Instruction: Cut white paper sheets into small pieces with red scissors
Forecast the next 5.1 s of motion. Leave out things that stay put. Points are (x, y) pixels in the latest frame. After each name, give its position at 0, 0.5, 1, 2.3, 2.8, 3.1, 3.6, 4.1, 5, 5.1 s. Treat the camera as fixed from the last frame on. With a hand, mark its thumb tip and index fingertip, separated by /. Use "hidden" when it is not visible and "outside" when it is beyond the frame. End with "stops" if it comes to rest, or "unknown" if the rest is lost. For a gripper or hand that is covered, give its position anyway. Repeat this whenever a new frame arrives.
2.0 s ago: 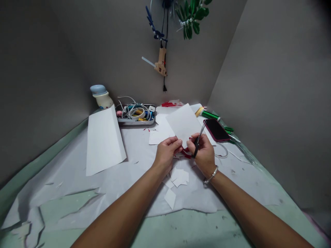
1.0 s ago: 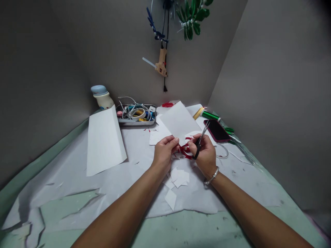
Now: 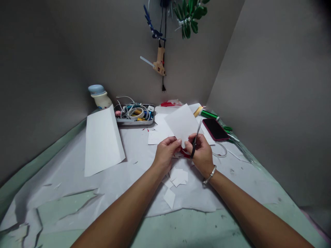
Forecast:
black-handled scissors: (195, 141) (195, 142) (187, 147) (184, 148) (184, 148) (183, 147) (184, 147) (185, 147) (200, 153) (201, 153)
white card sheet with red back: (183, 123) (180, 124) (166, 115) (178, 120) (177, 120) (177, 120) (177, 120) (173, 122) (187, 136) (188, 137)
small white paper diamond: (183, 142) (182, 142) (170, 136) (173, 139) (173, 139) (173, 139) (173, 139) (170, 139) (175, 149) (176, 151)
left hand: (182, 140)/(179, 141) (183, 140)/(181, 143) (171, 132)/(167, 136) (175, 136)/(170, 132) (174, 137)/(170, 135) (174, 137)/(170, 135) (174, 136)/(169, 132) (171, 136)/(164, 131) (176, 149)/(177, 137) (178, 151)/(180, 139)
right hand: (187, 143)/(190, 138) (186, 144)/(189, 140) (179, 151)/(181, 146) (179, 156)/(179, 153) (179, 154)/(179, 153) (178, 154)/(179, 154) (178, 155)/(179, 155) (180, 155)/(183, 155) (198, 163)/(198, 161) (200, 164)/(200, 161)

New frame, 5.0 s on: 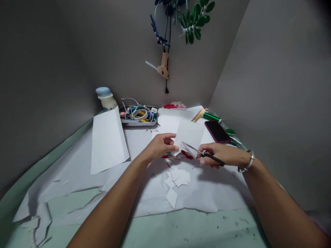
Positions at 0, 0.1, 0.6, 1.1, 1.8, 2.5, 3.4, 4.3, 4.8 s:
black-handled scissors: (202, 154) (203, 154) (202, 153) (199, 153) (200, 153) (198, 153) (195, 140) (199, 137) (198, 137)
white card sheet with red back: (189, 136) (191, 138) (192, 135) (192, 135) (192, 137) (193, 143) (183, 138) stops
small white paper diamond: (177, 149) (178, 151) (178, 150) (178, 151) (179, 152) (177, 152) (184, 147) (186, 143) (185, 142)
left hand: (179, 149)/(180, 137) (180, 151)/(183, 140) (180, 150)/(183, 138) (180, 151)/(184, 140) (180, 153)/(185, 141) (179, 155)/(183, 138) (187, 151)/(184, 132) (190, 149)/(187, 146) (191, 146)/(188, 145)
right hand: (199, 163)/(200, 161) (202, 164)/(202, 162) (201, 163)/(201, 164) (197, 163)/(192, 158) (198, 164)/(201, 164) (195, 162)/(196, 162) (188, 149)/(189, 142) (191, 143)/(193, 138) (190, 144)/(193, 138)

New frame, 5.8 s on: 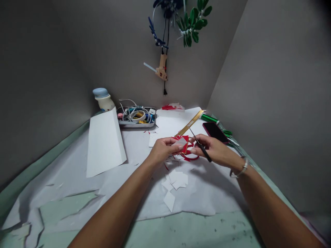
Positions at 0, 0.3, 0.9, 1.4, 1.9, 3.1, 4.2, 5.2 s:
black-handled scissors: (199, 145) (200, 150) (198, 152) (198, 152) (197, 152) (200, 141) (198, 160) (200, 151)
small white paper diamond: (181, 143) (180, 144) (182, 146) (182, 147) (182, 147) (180, 150) (185, 149) (181, 147)
right hand: (193, 152)/(190, 145) (201, 165)/(197, 154) (199, 166)/(193, 156) (198, 166)/(191, 156) (198, 166)/(191, 155) (193, 151)/(190, 143) (203, 161)/(193, 152) (203, 164)/(197, 156)

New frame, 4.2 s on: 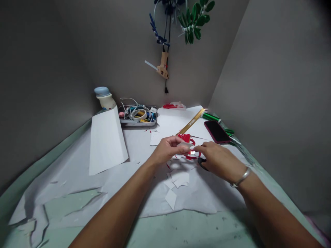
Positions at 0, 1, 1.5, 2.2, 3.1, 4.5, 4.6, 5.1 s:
black-handled scissors: (200, 158) (201, 150) (200, 151) (200, 151) (200, 151) (200, 152) (200, 152) (197, 147)
left hand: (188, 148)/(185, 146) (184, 149)/(181, 148) (185, 150)/(182, 148) (185, 150)/(183, 149) (185, 150)/(182, 148) (185, 152)/(182, 149) (185, 152)/(183, 150) (185, 156)/(183, 154)
right hand: (204, 160)/(195, 150) (204, 162)/(198, 155) (202, 163)/(195, 153) (203, 164)/(195, 153) (202, 164)/(195, 154) (204, 162)/(198, 157) (205, 163)/(199, 160) (190, 153)/(188, 142)

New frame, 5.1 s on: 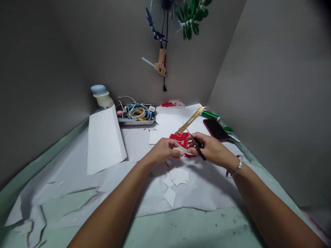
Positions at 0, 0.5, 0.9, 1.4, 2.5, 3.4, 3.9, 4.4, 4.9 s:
black-handled scissors: (196, 145) (192, 143) (197, 136) (195, 137) (193, 146) (194, 147) (194, 148) (192, 143) (196, 140)
small white paper diamond: (182, 150) (182, 148) (183, 140) (182, 140) (181, 144) (181, 144) (182, 146) (184, 153) (185, 147)
left hand: (184, 154)/(182, 153) (185, 154)/(182, 146) (187, 144)/(186, 143) (186, 143)/(185, 145) (183, 144)/(182, 145) (184, 144)/(182, 147) (184, 145)/(181, 148) (186, 156)/(184, 158) (188, 152)/(187, 152)
right hand: (189, 151)/(187, 140) (188, 150)/(186, 142) (187, 142)/(190, 136) (186, 143)/(189, 137) (196, 156)/(190, 152) (194, 156)/(189, 153) (194, 156)/(192, 156) (186, 152)/(185, 144) (189, 147)/(189, 140)

